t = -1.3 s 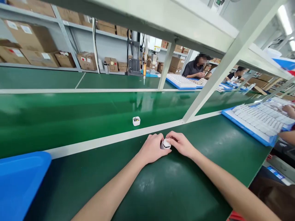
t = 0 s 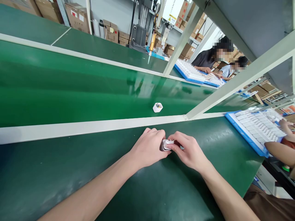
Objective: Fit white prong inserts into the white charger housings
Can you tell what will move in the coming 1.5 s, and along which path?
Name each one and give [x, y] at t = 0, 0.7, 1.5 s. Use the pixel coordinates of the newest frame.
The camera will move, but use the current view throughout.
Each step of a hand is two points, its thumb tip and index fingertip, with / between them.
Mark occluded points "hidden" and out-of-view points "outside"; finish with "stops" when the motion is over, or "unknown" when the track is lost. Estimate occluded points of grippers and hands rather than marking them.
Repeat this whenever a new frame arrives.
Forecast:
white charger housing: [164, 146] [163, 144] [174, 151]
white charger housing: [158, 107] [158, 107] [163, 106]
white prong insert: [169, 144] [166, 144] [201, 118]
left hand: [169, 149]/[163, 146] [168, 150]/[161, 144] [182, 111]/[181, 102]
right hand: [169, 144]/[169, 145] [168, 143]/[169, 148] [203, 117]/[200, 120]

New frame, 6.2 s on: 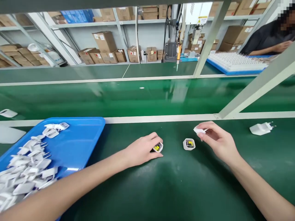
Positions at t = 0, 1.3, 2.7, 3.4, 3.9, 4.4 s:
white charger housing: [158, 147] [182, 151] [183, 164] [186, 163] [187, 165] [191, 165]
white prong insert: [200, 130] [188, 152] [185, 160] [188, 162] [188, 163] [199, 157]
left hand: [163, 156]/[162, 147] [182, 154]/[180, 149] [180, 165]/[180, 160] [183, 170]/[176, 165] [184, 171]/[176, 164] [183, 173]/[181, 162]
right hand: [198, 134]/[197, 131] [189, 151]/[185, 146] [184, 160]/[179, 164] [177, 164]/[186, 167] [177, 163]/[186, 167] [188, 159]/[187, 153]

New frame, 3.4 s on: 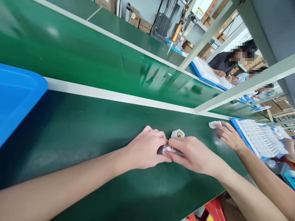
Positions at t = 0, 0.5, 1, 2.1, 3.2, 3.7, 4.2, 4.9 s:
white charger housing: [162, 150] [162, 152] [164, 151] [166, 155] hidden [222, 130] stops
white prong insert: [170, 149] [169, 151] [182, 146] [171, 153] hidden hidden [229, 129] [229, 129]
white prong insert: hidden hidden hidden hidden hidden hidden [141, 123] [193, 126]
left hand: [171, 159]/[163, 153] [171, 159]/[162, 153] [170, 162]/[168, 150] [169, 158]/[164, 152] [143, 150]/[142, 134] unknown
right hand: [167, 153]/[174, 156] [167, 152]/[174, 156] [183, 148]/[181, 143] [169, 154]/[169, 154] unknown

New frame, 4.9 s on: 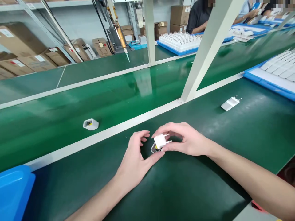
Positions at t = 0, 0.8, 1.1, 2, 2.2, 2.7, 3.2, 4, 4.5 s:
white charger housing: [156, 149] [162, 147] [163, 148] [163, 146] [164, 148] [165, 146] [164, 146] [164, 148] [160, 150]
white prong insert: [161, 141] [158, 148] [160, 146] [162, 147] [162, 148] [163, 144] [160, 148] stops
left hand: [159, 150]/[149, 134] [165, 151]/[164, 143] [164, 151]/[164, 145] [164, 152]/[163, 145] [165, 152]/[163, 147] [164, 153]/[163, 145] [166, 154]/[164, 145] [164, 152]/[164, 146] [164, 155]/[163, 149]
right hand: [162, 153]/[156, 139] [163, 149]/[158, 146] [162, 148]/[158, 147] [160, 155]/[168, 151] [159, 155]/[169, 150] [158, 148]/[171, 147] [159, 155]/[161, 146] [162, 149]/[166, 151] [162, 152]/[165, 149]

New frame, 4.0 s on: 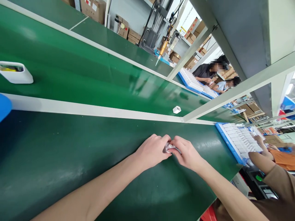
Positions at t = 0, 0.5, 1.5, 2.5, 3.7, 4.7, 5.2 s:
white prong insert: [171, 147] [171, 147] hidden [180, 129] [173, 134] hidden hidden
white charger housing: [177, 110] [177, 110] hidden [168, 138] [167, 135] [169, 133] hidden
left hand: [168, 152]/[168, 146] [169, 153]/[168, 149] [105, 90]/[101, 86] [169, 140]/[171, 139] [170, 137]/[170, 135] [178, 137]/[171, 133] unknown

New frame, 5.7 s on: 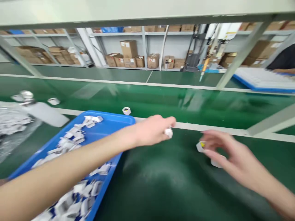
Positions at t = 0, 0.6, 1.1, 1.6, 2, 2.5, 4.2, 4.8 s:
white charger housing: [201, 147] [215, 138] [214, 138] [212, 138] [212, 141] [213, 142] hidden outside
white prong insert: [169, 132] [227, 135] [220, 134] [224, 136] [220, 139] [219, 140] hidden outside
white charger housing: [127, 110] [127, 110] [127, 110] [127, 110] [127, 110] [127, 110] [127, 110] [196, 158]
white prong insert: hidden hidden hidden hidden hidden hidden [104, 173] [172, 141]
left hand: [167, 134]/[171, 129] [218, 144]/[220, 139] [221, 144]/[221, 130] [219, 144]/[218, 135] [219, 146]/[222, 134] [219, 146]/[222, 136] [101, 174]/[112, 158] [172, 140]/[170, 142]
right hand: [210, 153]/[207, 136] [225, 135]/[226, 134] [221, 135]/[226, 139] [224, 136]/[226, 137] [221, 140]/[220, 138] [221, 139]/[219, 142] unknown

